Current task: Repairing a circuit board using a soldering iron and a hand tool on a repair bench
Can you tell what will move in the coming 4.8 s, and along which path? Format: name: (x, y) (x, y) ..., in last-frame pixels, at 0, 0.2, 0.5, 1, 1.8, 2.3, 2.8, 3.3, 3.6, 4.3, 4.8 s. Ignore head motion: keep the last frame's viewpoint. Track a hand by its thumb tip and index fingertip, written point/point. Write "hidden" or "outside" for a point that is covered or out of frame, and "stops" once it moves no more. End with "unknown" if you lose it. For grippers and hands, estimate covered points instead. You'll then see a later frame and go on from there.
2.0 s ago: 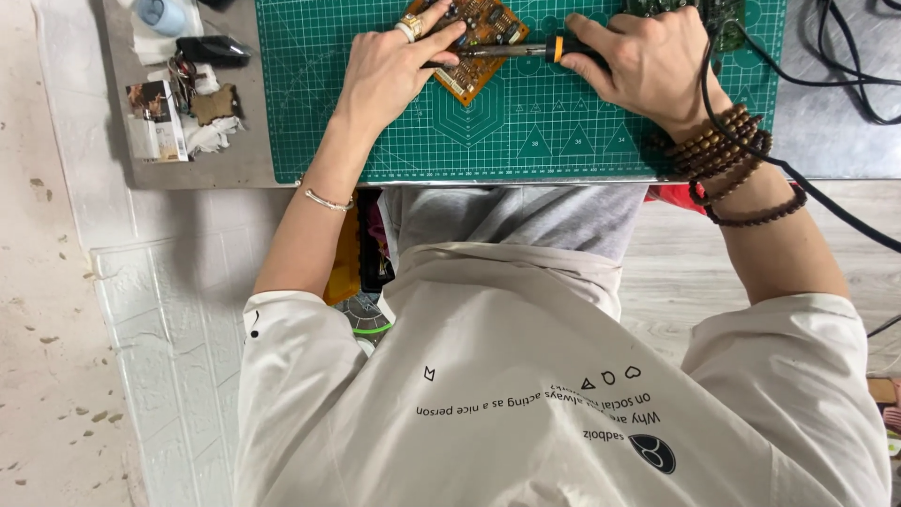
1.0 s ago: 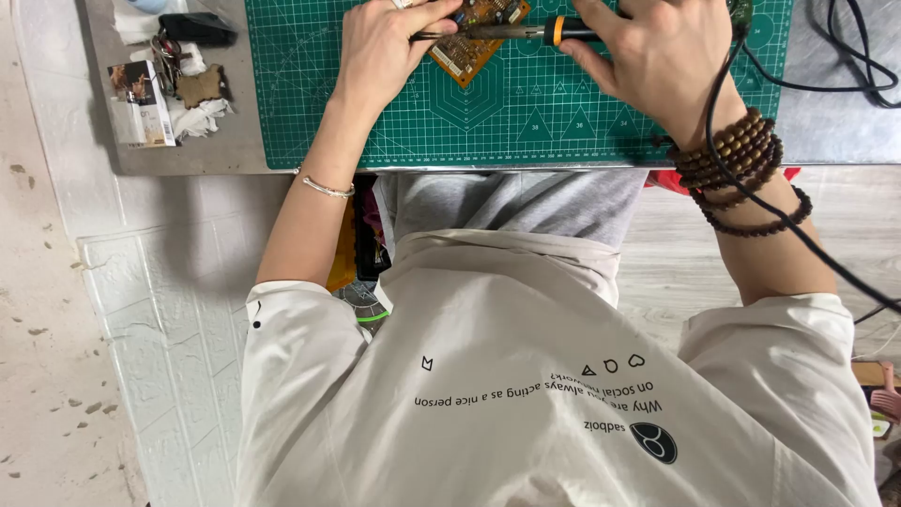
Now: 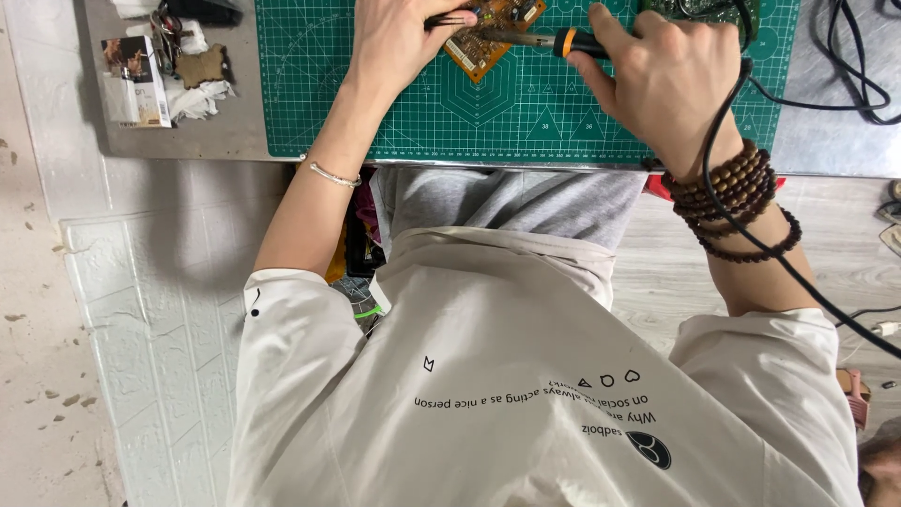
black and orange soldering iron: (567, 42) (564, 57) (615, 37) (646, 7) outside stops
black tweezers: (450, 27) (451, 27) (454, 25) (465, 45) (482, 77) (466, 74) (451, 71) (453, 72) (455, 73) (458, 74) (455, 66)
right hand: (567, 45)/(600, 8) (564, 59)/(602, 27) (597, 47)/(633, 38) (617, 22)/outside (511, 79)/(523, 34) (511, 81)/(522, 33) (516, 78)/(519, 34) stops

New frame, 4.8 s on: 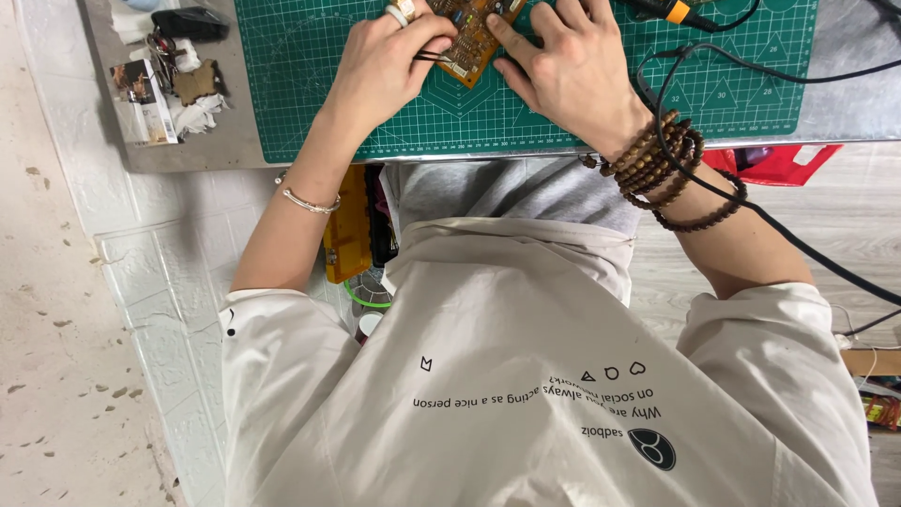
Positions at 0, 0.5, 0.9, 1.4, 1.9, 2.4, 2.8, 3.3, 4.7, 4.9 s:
orange circuit board: (465, 25) (466, 30) (469, 34) (468, 18) (460, 1) (459, 3) outside outside stops
black tweezers: (429, 56) (439, 61) (448, 39) hidden hidden hidden hidden hidden hidden hidden
left hand: (445, 39)/(447, 30) (440, 39)/(443, 35) (441, 39)/(443, 14) (429, 30)/(456, 21) (433, 22)/(436, 32) (449, 26)/(447, 15) (448, 18)/(446, 23) (460, 11)/(460, 10) (448, 25)/(447, 36) (444, 20)/(440, 36)
right hand: (493, 57)/(493, 13) (494, 59)/(494, 13) (496, 57)/(492, 11) (496, 57)/(492, 10) (495, 63)/(492, 14) (496, 64)/(492, 14) (502, 53)/(499, 6) (510, 33)/outside stops

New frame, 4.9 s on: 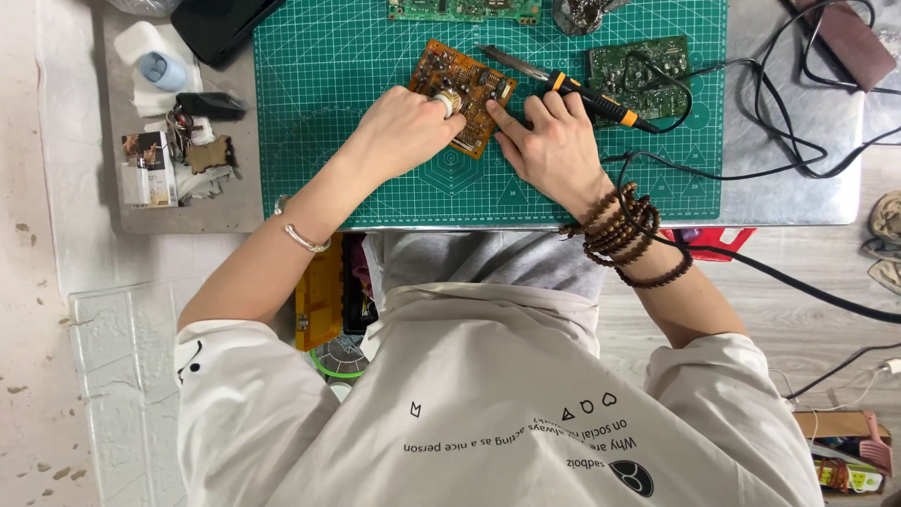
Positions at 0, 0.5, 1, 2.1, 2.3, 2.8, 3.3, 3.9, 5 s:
left hand: (438, 119)/(434, 131) (450, 117)/(454, 116) (459, 116)/(446, 114) (452, 118)/(454, 102) (444, 119)/(456, 96) (436, 120)/(440, 128) (444, 121)/(456, 116) (434, 124)/(450, 122) (434, 122)/(444, 127)

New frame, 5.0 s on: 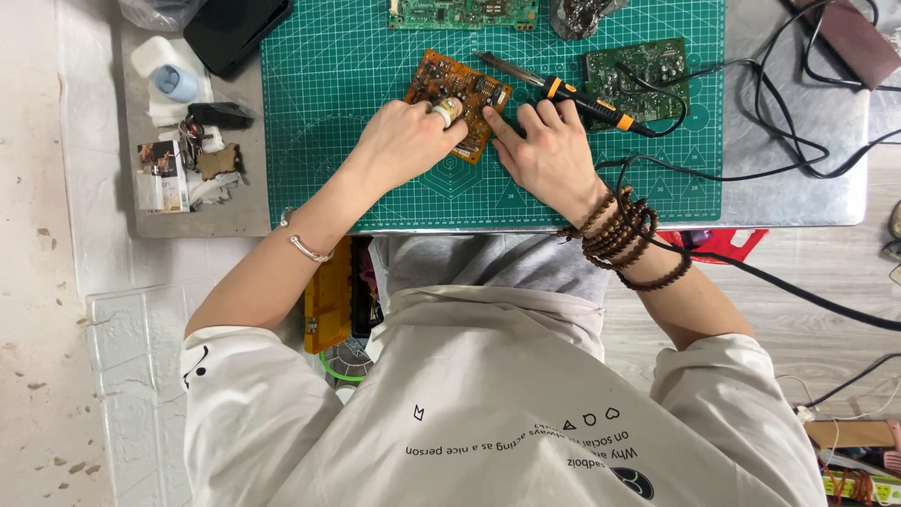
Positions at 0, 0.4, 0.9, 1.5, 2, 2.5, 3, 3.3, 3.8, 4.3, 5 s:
left hand: (434, 126)/(443, 130) (431, 124)/(437, 134) (436, 127)/(448, 122) (434, 79)/(412, 77) (433, 78)/(419, 63) (437, 77)/(416, 57) (445, 72)/(416, 63) stops
right hand: (493, 138)/(484, 106) (492, 138)/(484, 105) (491, 137)/(483, 104) (493, 138)/(487, 106) (456, 127)/(474, 122) (460, 121)/(467, 118) (454, 120)/(479, 122) (460, 119)/(468, 119) (460, 121)/(461, 118) (458, 123)/(473, 124) (468, 113)/(473, 122)

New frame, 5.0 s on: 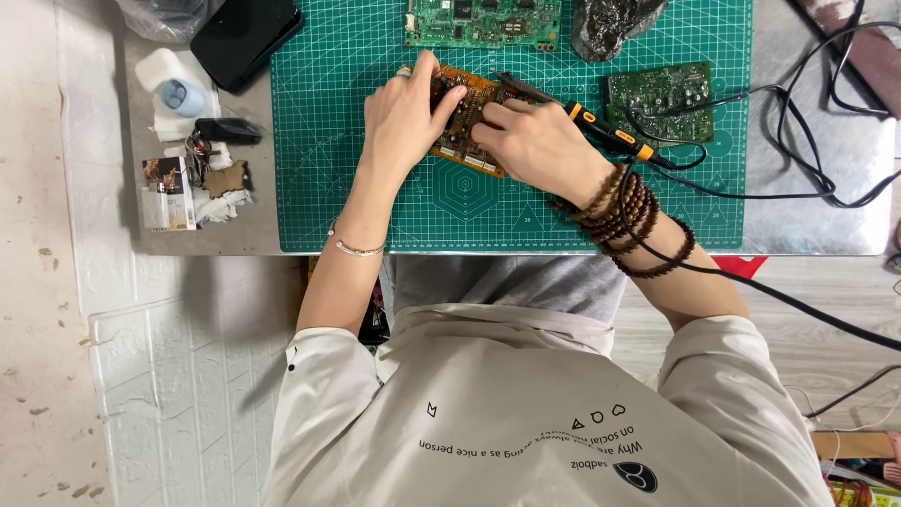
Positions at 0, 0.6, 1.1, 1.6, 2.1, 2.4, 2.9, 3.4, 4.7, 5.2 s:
left hand: (462, 86)/(432, 79) (463, 85)/(432, 77) (462, 86)/(432, 78) (462, 87)/(432, 80) (462, 88)/(432, 79) (465, 88)/(433, 79) (464, 87)/(435, 48) (487, 106)/(503, 77) (458, 139)/(455, 146) (467, 138)/(469, 136)
right hand: (486, 132)/(492, 141) (485, 136)/(486, 142) (477, 138)/(499, 138) (478, 141)/(499, 139) (480, 145)/(489, 133) (488, 142)/(495, 146) (507, 135)/(509, 133) (500, 113)/(513, 117) (501, 129)/(502, 103) (503, 125)/(500, 103)

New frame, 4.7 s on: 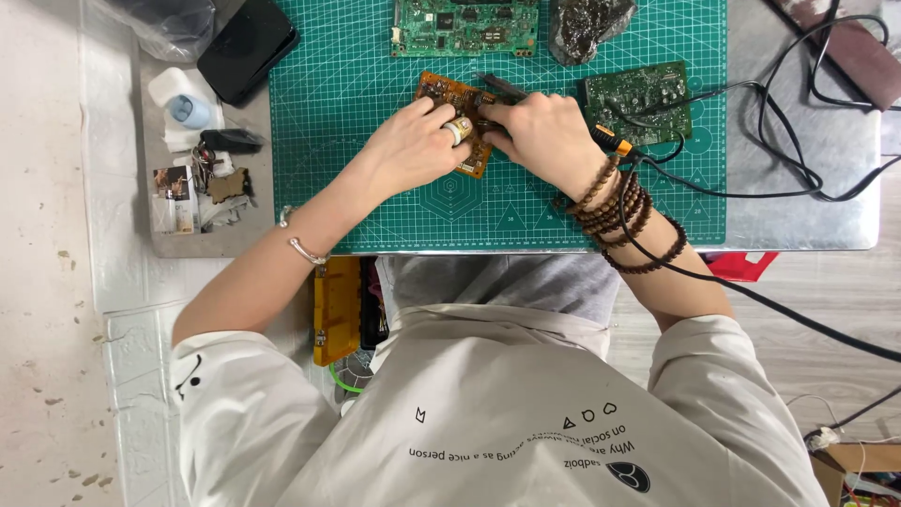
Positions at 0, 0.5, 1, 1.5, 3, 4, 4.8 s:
left hand: (447, 145)/(444, 152) (456, 144)/(458, 142) (443, 140)/(446, 148) (445, 145)/(454, 142) (445, 152)/(447, 144) (477, 100)/(484, 108) (488, 93)/(489, 95)
right hand: (487, 135)/(487, 110) (489, 130)/(487, 110) (488, 132)/(487, 109) (489, 133)/(488, 113) (493, 136)/(490, 120) (483, 111)/(492, 106) (495, 95)/(495, 90)

